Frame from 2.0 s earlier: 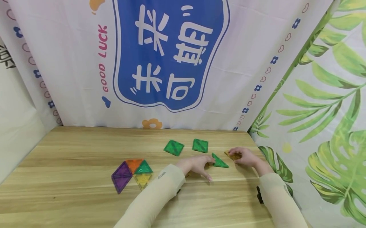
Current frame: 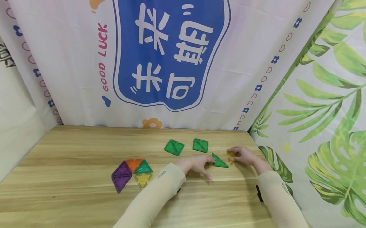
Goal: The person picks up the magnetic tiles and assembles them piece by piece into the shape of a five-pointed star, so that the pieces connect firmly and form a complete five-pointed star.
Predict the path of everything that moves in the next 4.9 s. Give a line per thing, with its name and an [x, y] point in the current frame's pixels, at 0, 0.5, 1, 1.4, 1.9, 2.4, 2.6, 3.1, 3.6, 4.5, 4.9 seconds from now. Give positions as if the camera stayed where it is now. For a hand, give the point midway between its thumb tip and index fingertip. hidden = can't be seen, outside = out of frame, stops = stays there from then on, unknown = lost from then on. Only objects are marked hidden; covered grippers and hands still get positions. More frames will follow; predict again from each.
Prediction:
multicolored five-triangle magnetic tile assembly: [133, 174] [133, 174] [133, 174] [133, 174] [133, 174] [133, 174] [133, 174] [134, 179] [134, 179] [136, 180] [137, 181]
left hand: [209, 169] [209, 169] [208, 168] [208, 167] [192, 161] [164, 157] [150, 156] [124, 164] [123, 169] [125, 164] [127, 160]
right hand: [224, 154] [220, 156] [216, 156] [216, 156] [203, 146] [173, 151] [157, 161] [140, 170] [140, 166] [142, 166] [143, 165]

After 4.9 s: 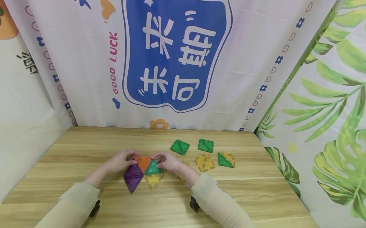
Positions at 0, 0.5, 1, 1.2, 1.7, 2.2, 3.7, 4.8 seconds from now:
multicolored five-triangle magnetic tile assembly: [144, 174] [146, 173] [147, 172] [147, 171] [148, 168] stops
left hand: [134, 158] [136, 158] [137, 157] [137, 158] [142, 163] [144, 165] [147, 165] [147, 167]

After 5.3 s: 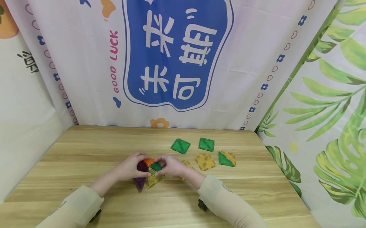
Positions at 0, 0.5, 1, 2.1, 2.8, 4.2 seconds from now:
multicolored five-triangle magnetic tile assembly: [149, 168] [147, 174] [149, 177] [147, 177] stops
left hand: [146, 166] [145, 166] [146, 168] [132, 173] [131, 171] [141, 168]
right hand: [150, 167] [150, 167] [151, 163] [154, 167] [151, 170] [144, 182]

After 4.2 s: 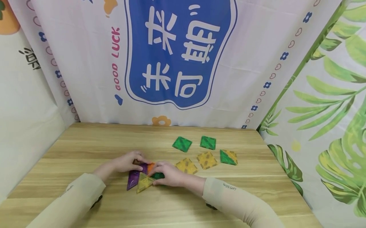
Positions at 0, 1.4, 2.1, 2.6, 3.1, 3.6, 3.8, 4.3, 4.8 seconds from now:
left hand: [143, 166] [140, 181] [144, 186] [148, 188] [135, 169] [137, 173] [137, 173] [136, 172] [137, 167]
right hand: [145, 180] [147, 169] [147, 168] [146, 168] [151, 162] [151, 186] [154, 186] [155, 184] [157, 168]

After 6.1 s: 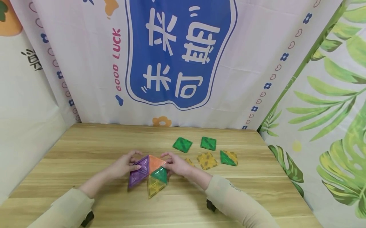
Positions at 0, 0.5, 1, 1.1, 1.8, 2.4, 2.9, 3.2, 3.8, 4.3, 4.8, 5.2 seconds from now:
multicolored five-triangle magnetic tile assembly: [149, 175] [151, 170] [152, 168] [152, 168] [151, 168] [151, 168] [151, 168] [151, 168] [151, 169] stops
left hand: [138, 162] [138, 167] [138, 167] [138, 167] [140, 169] [141, 168] [141, 167] [141, 167] [141, 168] [146, 169] [147, 171] [150, 170]
right hand: [156, 161] [157, 159] [157, 162] [157, 161] [155, 161] [154, 162] [152, 164] [149, 166] [150, 169] [150, 169] [164, 164] [179, 165]

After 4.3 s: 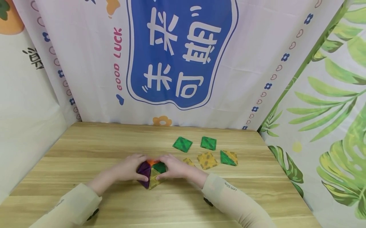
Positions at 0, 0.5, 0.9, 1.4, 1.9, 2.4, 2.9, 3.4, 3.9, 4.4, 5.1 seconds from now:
multicolored five-triangle magnetic tile assembly: [152, 169] [153, 170] [153, 170] [155, 173] [158, 177] [158, 177] [163, 178] stops
yellow two-triangle magnetic tile square: [188, 163] [188, 163] [188, 163] [188, 167] [191, 166] [193, 166] [187, 158] [171, 157] [162, 156] [159, 152] [162, 158]
left hand: [146, 169] [147, 170] [150, 169] [153, 172] [156, 175] [156, 175] [160, 171] [157, 149] [155, 148] [150, 147] [153, 152]
right hand: [150, 169] [164, 164] [179, 164] [183, 166] [186, 164] [185, 155] [182, 146] [169, 143] [160, 142] [163, 143] [163, 151]

